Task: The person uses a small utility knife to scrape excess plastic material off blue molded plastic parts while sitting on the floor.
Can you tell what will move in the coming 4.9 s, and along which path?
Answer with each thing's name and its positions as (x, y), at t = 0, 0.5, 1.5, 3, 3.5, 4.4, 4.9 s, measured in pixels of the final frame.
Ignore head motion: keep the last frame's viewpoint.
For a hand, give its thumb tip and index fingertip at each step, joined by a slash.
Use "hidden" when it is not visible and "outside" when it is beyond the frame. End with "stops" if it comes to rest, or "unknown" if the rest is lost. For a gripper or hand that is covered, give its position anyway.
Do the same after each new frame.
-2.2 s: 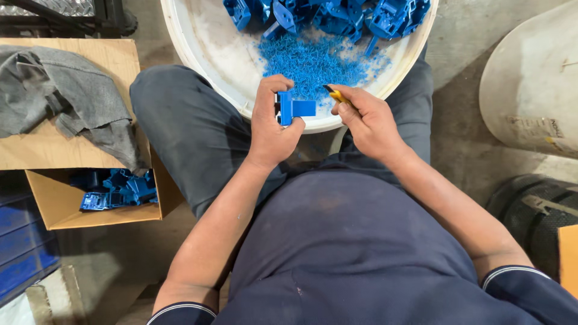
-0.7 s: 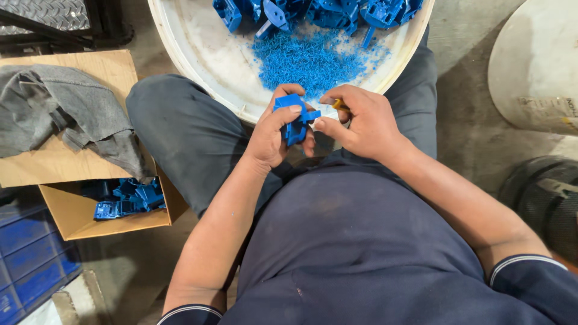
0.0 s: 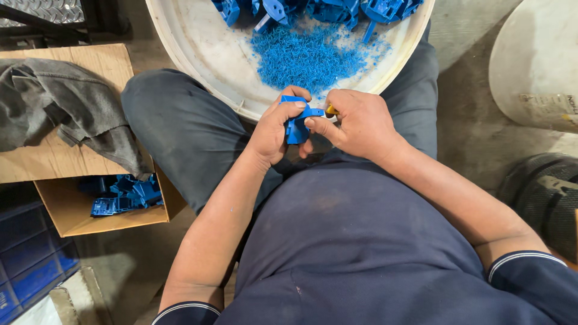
yellow utility knife: (332, 110) (332, 111) (324, 102) (327, 113) (339, 115) (346, 120) (347, 103)
blue molded plastic part: (298, 120) (299, 119) (286, 121) (289, 125) (289, 122) hidden hidden
blue molded plastic part: (275, 11) (275, 11) (275, 11) (275, 11) (275, 11) (275, 11) (284, 37)
left hand: (299, 104)/(307, 98) (300, 104)/(309, 98) (272, 80)/(277, 82) (274, 74)/(277, 92) (268, 76)/(271, 83) (217, 93)/(206, 86) (305, 46)/(277, 42)
right hand: (308, 124)/(334, 116) (308, 122)/(334, 119) (305, 125)/(316, 107) (302, 134)/(332, 117) (322, 125)/(340, 118) (329, 123)/(335, 117) (333, 111)/(338, 101)

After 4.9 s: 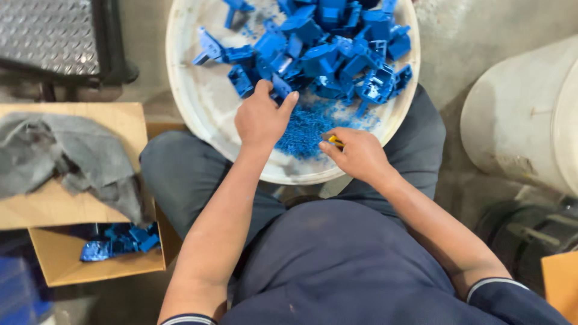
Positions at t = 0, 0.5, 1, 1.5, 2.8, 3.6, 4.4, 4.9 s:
yellow utility knife: (335, 141) (345, 141) (343, 134) (337, 118) (346, 107) (317, 123) (313, 125) (314, 131)
blue molded plastic part: (281, 88) (276, 85) (291, 105) (306, 121) (281, 103) (298, 129) stops
left hand: (297, 95)/(274, 91) (286, 89)/(270, 77) (290, 118)/(286, 95) (303, 124)/(307, 105) (278, 105)/(275, 90) (297, 100)/(293, 87) (301, 101)/(298, 89) (300, 100)/(298, 89)
right hand: (323, 148)/(327, 139) (333, 147)/(337, 141) (337, 135)/(337, 136) (338, 118)/(327, 112) (331, 108)/(329, 101) (298, 153)/(308, 121) (294, 155)/(312, 127) (293, 151)/(316, 134)

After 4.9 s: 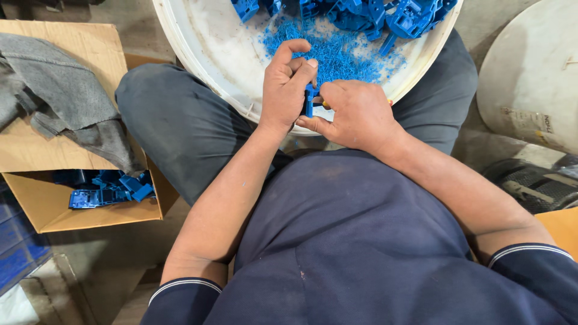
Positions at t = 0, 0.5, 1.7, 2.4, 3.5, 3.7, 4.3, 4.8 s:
yellow utility knife: (327, 103) (324, 100) (326, 106) (327, 112) (339, 85) (338, 86) (339, 88) (338, 92)
left hand: (313, 63)/(311, 49) (315, 64)/(313, 51) (310, 61)/(308, 49) (307, 60)/(304, 51) (306, 61)/(311, 77) (307, 60)/(309, 79) (311, 58)/(311, 80) (313, 61)/(312, 85)
right hand: (300, 124)/(329, 106) (299, 125)/(327, 102) (298, 122)/(328, 111) (298, 123)/(330, 117) (310, 121)/(339, 86) (308, 123)/(341, 88) (308, 126)/(339, 91) (307, 127)/(339, 96)

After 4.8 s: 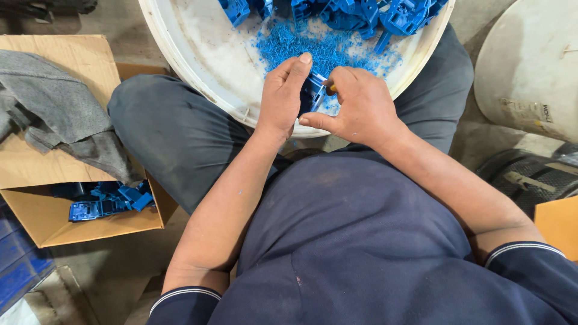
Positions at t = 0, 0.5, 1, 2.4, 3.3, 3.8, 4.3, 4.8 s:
yellow utility knife: (332, 88) (334, 97) (337, 99) (338, 94) (341, 90) (331, 91) (329, 93) (328, 103)
blue molded plastic part: (312, 92) (317, 91) (308, 85) (319, 76) (307, 86) (311, 93) (312, 95) (311, 88)
left hand: (305, 58)/(306, 82) (312, 58)/(305, 86) (300, 56)/(305, 72) (310, 82)/(306, 77) (296, 54)/(303, 73) (304, 54)/(305, 78) (307, 51)/(302, 77) (306, 48)/(301, 74)
right hand: (302, 125)/(333, 93) (308, 114)/(339, 103) (313, 109)/(340, 107) (313, 99)/(342, 99) (314, 115)/(336, 93) (304, 128)/(328, 94) (301, 127)/(329, 93) (302, 119)/(325, 102)

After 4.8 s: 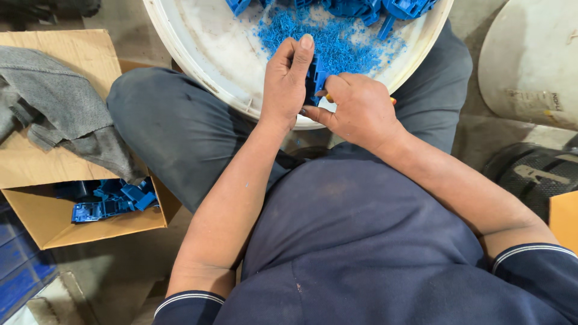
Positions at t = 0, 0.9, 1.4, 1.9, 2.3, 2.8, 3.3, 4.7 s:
yellow utility knife: (331, 97) (331, 95) (333, 98) (337, 89) (341, 81) (340, 81) (337, 88) (339, 97)
blue molded plastic part: (313, 82) (312, 83) (311, 81) (311, 75) (311, 75) (313, 75) (311, 75) (317, 71)
left hand: (306, 42)/(302, 69) (303, 41)/(306, 68) (302, 42)/(305, 68) (293, 37)/(298, 59) (308, 41)/(302, 57) (309, 41)/(303, 59) (314, 45)/(306, 59) (310, 48)/(305, 54)
right hand: (305, 114)/(328, 96) (306, 115)/(330, 95) (304, 114)/(332, 99) (309, 108)/(338, 94) (314, 104)/(340, 83) (314, 103)/(342, 84) (312, 107)/(337, 92) (322, 95)/(342, 104)

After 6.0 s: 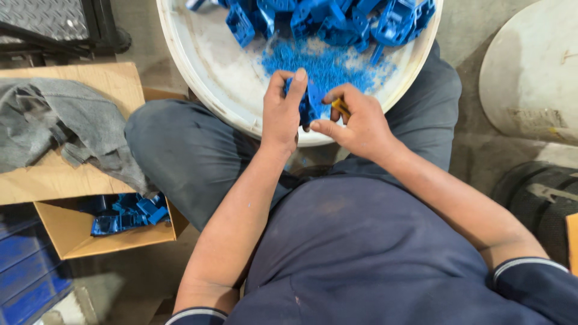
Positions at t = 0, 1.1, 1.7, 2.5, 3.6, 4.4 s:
yellow utility knife: (340, 107) (339, 106) (336, 109) (334, 122) (340, 109) (351, 102)
blue molded plastic part: (308, 102) (304, 97) (308, 104) (301, 93) (300, 95) (302, 88)
left hand: (302, 76)/(301, 86) (306, 78)/(298, 78) (320, 88)/(307, 86) (311, 80)/(297, 78) (296, 75)/(288, 77) (309, 84)/(297, 75)
right hand: (314, 129)/(330, 103) (318, 130)/(331, 105) (311, 138)/(332, 111) (317, 138)/(325, 135) (317, 118)/(321, 96) (326, 104)/(332, 101)

